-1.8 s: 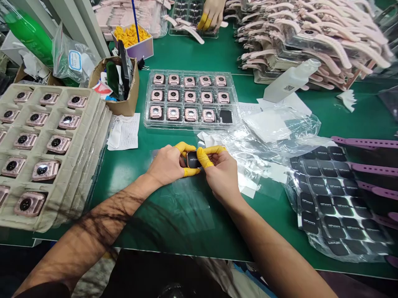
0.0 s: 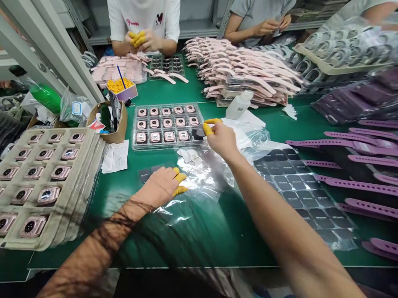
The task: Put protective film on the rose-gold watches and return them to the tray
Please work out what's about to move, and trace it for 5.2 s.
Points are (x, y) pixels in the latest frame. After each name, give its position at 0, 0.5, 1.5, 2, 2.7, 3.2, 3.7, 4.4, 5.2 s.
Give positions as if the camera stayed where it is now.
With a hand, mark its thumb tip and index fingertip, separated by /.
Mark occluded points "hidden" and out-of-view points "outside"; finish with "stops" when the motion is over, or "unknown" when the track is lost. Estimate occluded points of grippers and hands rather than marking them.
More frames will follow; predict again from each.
rose-gold watch: (183, 136) (182, 137) (174, 177) (176, 181) (175, 176) (177, 178) (177, 179) (178, 179) (172, 170)
left hand: (186, 187)/(184, 180) (182, 138)/(184, 136) (182, 176)/(176, 174) (186, 196)/(173, 161) (181, 188)/(172, 163) (181, 189)/(177, 169) (184, 190)/(180, 171) (182, 189)/(179, 168) (177, 182)/(173, 165)
right hand: (204, 131)/(203, 133) (176, 174)/(175, 171) (188, 178)/(173, 172) (176, 178)/(176, 182) (176, 178)/(175, 172) (177, 176)/(177, 173) (177, 175)/(179, 172) (178, 177)/(181, 171) (184, 167)/(188, 169)

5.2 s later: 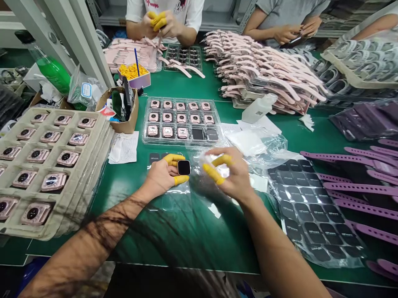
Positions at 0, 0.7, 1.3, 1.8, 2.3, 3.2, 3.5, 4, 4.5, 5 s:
rose-gold watch: (183, 167) (186, 172) (140, 138) (149, 140) (151, 141) (182, 165) (185, 169) stops
black protective film: (165, 156) (165, 156) (165, 156) (172, 159) (174, 157) (190, 162) (185, 168) stops
left hand: (188, 180)/(185, 162) (192, 185)/(185, 167) (153, 140)/(140, 138) (161, 144)/(146, 140) (162, 145)/(149, 140) (185, 176)/(182, 159) (188, 180)/(186, 162) (188, 179)/(186, 162) (188, 179)/(186, 166) (189, 178)/(187, 173)
right hand: (198, 165)/(203, 167) (195, 161)/(197, 155) (164, 166)/(173, 151) (172, 162)/(174, 160) (173, 160)/(176, 158) (192, 165)/(194, 162) (185, 169)/(192, 165) stops

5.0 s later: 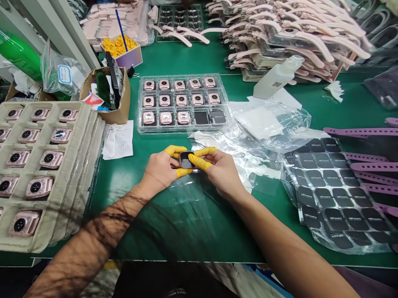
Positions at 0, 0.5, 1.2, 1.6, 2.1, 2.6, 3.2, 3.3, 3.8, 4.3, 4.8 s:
rose-gold watch: (187, 160) (186, 160) (201, 117) stops
rose-gold watch: (183, 118) (183, 118) (182, 115) (185, 115) (176, 159) (173, 156) (181, 160) (182, 161) (176, 158) (172, 156) (170, 154)
black protective film: (187, 159) (186, 159) (201, 116) stops
left hand: (193, 171)/(189, 164) (191, 171)/(188, 164) (190, 119)/(190, 111) (183, 119)/(187, 117) (189, 157)/(180, 148) (184, 173)/(177, 150) (186, 178)/(184, 151) (187, 179)/(185, 152) (186, 172)/(178, 152) (185, 172)/(174, 149) (184, 165)/(168, 145)
right hand: (187, 160)/(193, 157) (191, 156)/(198, 151) (175, 178)/(172, 175) (187, 167)/(181, 162) (191, 165)/(193, 154) (185, 175)/(180, 159) (184, 181)/(172, 169) (185, 178)/(174, 167) (186, 175)/(183, 162) (184, 170)/(178, 149) (193, 159)/(190, 148)

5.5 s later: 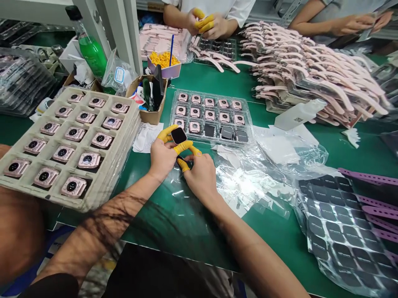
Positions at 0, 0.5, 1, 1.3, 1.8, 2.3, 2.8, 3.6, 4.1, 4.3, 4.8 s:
rose-gold watch: (178, 135) (176, 134) (174, 134) (197, 151) (209, 170) (209, 171) (209, 172) (209, 171) (207, 167) (206, 165) (205, 133)
black protective film: (183, 161) (180, 160) (201, 167) (222, 175) (215, 168) (214, 169) (214, 169) (212, 170) (211, 166) (210, 164) (207, 132)
left hand: (193, 142)/(178, 127) (191, 143)/(174, 126) (189, 139)/(173, 126) (208, 163)/(196, 141) (212, 183)/(212, 164) (211, 184)/(211, 164) (212, 184)/(211, 165) (212, 185)/(212, 165) (216, 182)/(210, 161) (215, 181)/(207, 158) (220, 142)/(210, 125)
right hand: (183, 160)/(181, 157) (185, 163)/(182, 163) (180, 184)/(172, 184) (219, 172)/(220, 171) (214, 169)/(216, 168) (214, 167)/(215, 168) (213, 168)/(215, 168) (213, 168)/(215, 168) (235, 162)/(233, 151) (210, 181)/(204, 164) (191, 191)/(185, 174)

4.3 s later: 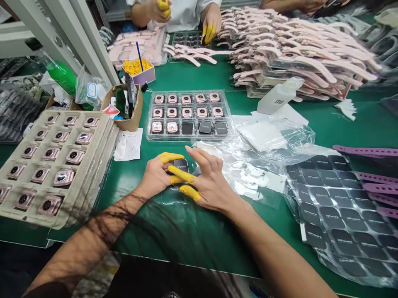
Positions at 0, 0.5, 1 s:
rose-gold watch: (180, 166) (170, 136) (190, 130)
black protective film: (180, 166) (171, 135) hidden
left hand: (190, 181)/(182, 159) (183, 143)/(177, 127) (200, 136)/(200, 129)
right hand: (185, 181)/(177, 165) (171, 194)/(165, 177) unknown

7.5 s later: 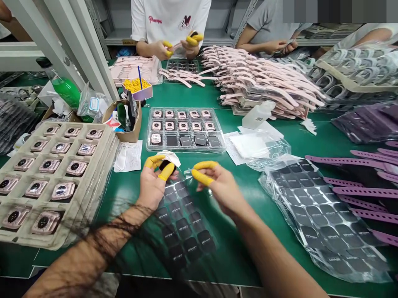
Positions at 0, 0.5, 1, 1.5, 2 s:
rose-gold watch: (166, 167) (176, 173) (187, 188) (186, 183) (184, 183)
small white wipe: (171, 157) (171, 157) (165, 156) (186, 176) (182, 179)
small clear film piece: (188, 174) (209, 183) hidden hidden hidden
left hand: (175, 165)/(165, 159) (186, 183)/(177, 167) (192, 203)/(190, 183) (192, 196)/(187, 177) (192, 197)/(187, 177)
right hand: (192, 171)/(196, 167) (207, 185)/(208, 172) (173, 158)/(178, 160) (192, 181)/(187, 181) (191, 180)/(190, 178)

